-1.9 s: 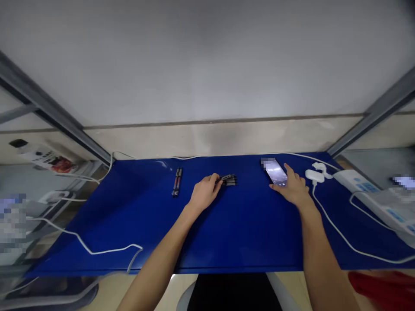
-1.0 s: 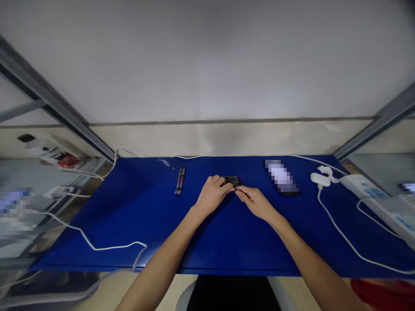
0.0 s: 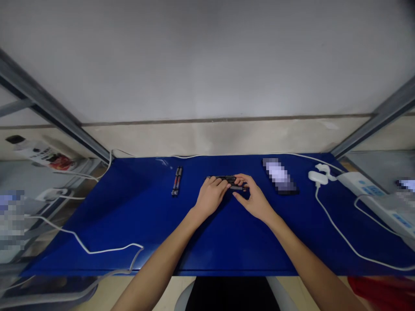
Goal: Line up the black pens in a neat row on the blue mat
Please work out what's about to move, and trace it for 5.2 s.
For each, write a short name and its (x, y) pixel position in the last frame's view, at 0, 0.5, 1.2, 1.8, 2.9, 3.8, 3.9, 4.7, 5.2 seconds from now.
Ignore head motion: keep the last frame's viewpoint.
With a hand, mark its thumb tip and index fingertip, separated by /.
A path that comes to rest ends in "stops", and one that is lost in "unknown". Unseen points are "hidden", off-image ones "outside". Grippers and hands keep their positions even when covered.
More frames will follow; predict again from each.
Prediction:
black pen: (232, 187) (232, 186) (228, 181) (224, 179) (220, 180) stops
pen cap: hidden hidden (245, 182) (261, 181) (241, 179) stops
left hand: (229, 186)/(226, 189) (229, 186)/(226, 188) (225, 183)/(224, 187) (220, 178)/(216, 185) (222, 179)/(218, 187) (221, 179)/(218, 188) (221, 179)/(218, 188) (225, 183)/(222, 191) (224, 183)/(220, 190)
right hand: (235, 192)/(236, 177) (237, 189)/(234, 174) (243, 184)/(239, 181) (252, 178)/(252, 178) (243, 183)/(243, 186) (244, 182)/(246, 193) (245, 182)/(249, 196) (246, 180)/(245, 194) (245, 182)/(247, 186)

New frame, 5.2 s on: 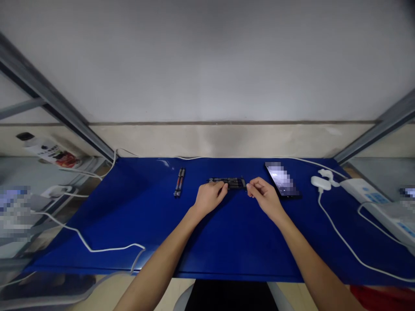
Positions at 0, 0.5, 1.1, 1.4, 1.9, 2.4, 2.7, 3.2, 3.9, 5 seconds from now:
pen cap: (244, 182) (244, 182) (244, 182) (244, 182) (244, 182) (244, 182) (244, 182) (244, 182) (253, 183) (248, 183)
left hand: (227, 185)/(223, 192) (225, 184)/(222, 191) (225, 181)/(221, 191) (225, 181)/(221, 192) (226, 183)/(222, 192) (226, 184)/(222, 192) (226, 184)/(222, 192) (235, 195)/(232, 195) (231, 188)/(229, 189) (230, 187)/(228, 187)
right hand: (248, 185)/(249, 189) (248, 183)/(246, 186) (247, 187)/(246, 187) (249, 185)/(248, 193) (249, 184)/(249, 195) (246, 186)/(246, 192) (245, 187)/(245, 195) (239, 192)/(238, 197) (248, 185)/(251, 179) (252, 182)/(249, 179)

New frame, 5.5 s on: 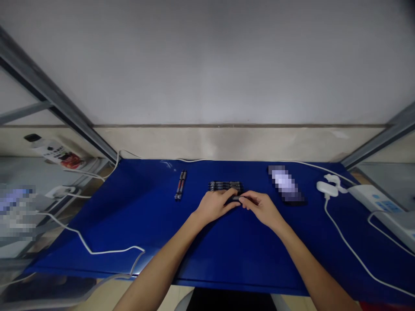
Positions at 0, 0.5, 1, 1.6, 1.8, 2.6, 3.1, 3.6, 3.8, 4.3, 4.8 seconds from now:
black pen: (228, 198) (228, 197) (229, 198) (227, 190) (223, 185) (220, 183) (228, 188) (250, 194) (251, 194) (255, 199) (254, 199)
left hand: (239, 204)/(236, 196) (236, 199)/(235, 199) (239, 202)/(235, 199) (231, 192)/(229, 189) (225, 187)/(224, 184) (224, 185)/(223, 181) (227, 183)/(223, 186) (243, 202)/(236, 200) (247, 207)/(237, 202) (243, 194)/(249, 204) (242, 193)/(248, 203)
right hand: (240, 198)/(239, 203) (241, 198)/(242, 205) (241, 197)/(242, 204) (269, 182)/(267, 188) (287, 183)/(293, 181) (292, 182)/(297, 177) (252, 191)/(244, 186) (265, 182)/(255, 186) (270, 180)/(256, 192) (272, 182)/(273, 195) (272, 181)/(271, 192)

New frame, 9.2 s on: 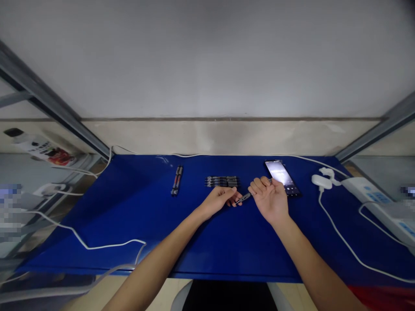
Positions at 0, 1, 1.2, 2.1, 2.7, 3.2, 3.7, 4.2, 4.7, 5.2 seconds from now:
black pen: (252, 193) (254, 191) (253, 188) (221, 183) (182, 177) stops
left hand: (238, 187)/(244, 199) (239, 189)/(244, 199) (243, 200)/(242, 195) (220, 173)/(220, 172) (188, 166)/(186, 167) (186, 169)/(184, 169) (186, 169)/(184, 167) (186, 172)/(182, 168) stops
right hand: (270, 177)/(272, 188) (276, 174)/(271, 187) (274, 172)/(265, 182) (228, 202)/(225, 197) (231, 200)/(226, 195) (232, 198)/(228, 197) (232, 199)/(227, 197) (231, 199)/(227, 199) (231, 199)/(228, 202) (234, 196)/(231, 201)

